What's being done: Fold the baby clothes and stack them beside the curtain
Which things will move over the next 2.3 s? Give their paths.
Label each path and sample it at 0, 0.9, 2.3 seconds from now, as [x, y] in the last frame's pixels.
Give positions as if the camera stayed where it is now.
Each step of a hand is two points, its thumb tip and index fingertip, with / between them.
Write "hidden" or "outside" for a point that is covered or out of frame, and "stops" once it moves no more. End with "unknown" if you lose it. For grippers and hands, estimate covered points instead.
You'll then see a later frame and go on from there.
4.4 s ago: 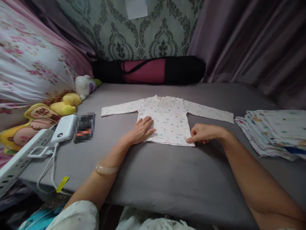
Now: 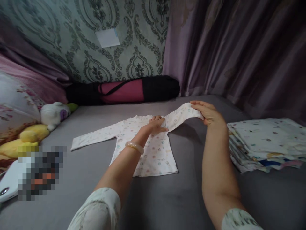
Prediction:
left hand: [168, 130]/[165, 120] [133, 116]/[140, 120] [127, 125]/[128, 117]
right hand: [190, 107]/[191, 103] [150, 111]/[149, 111] [153, 124]/[159, 117]

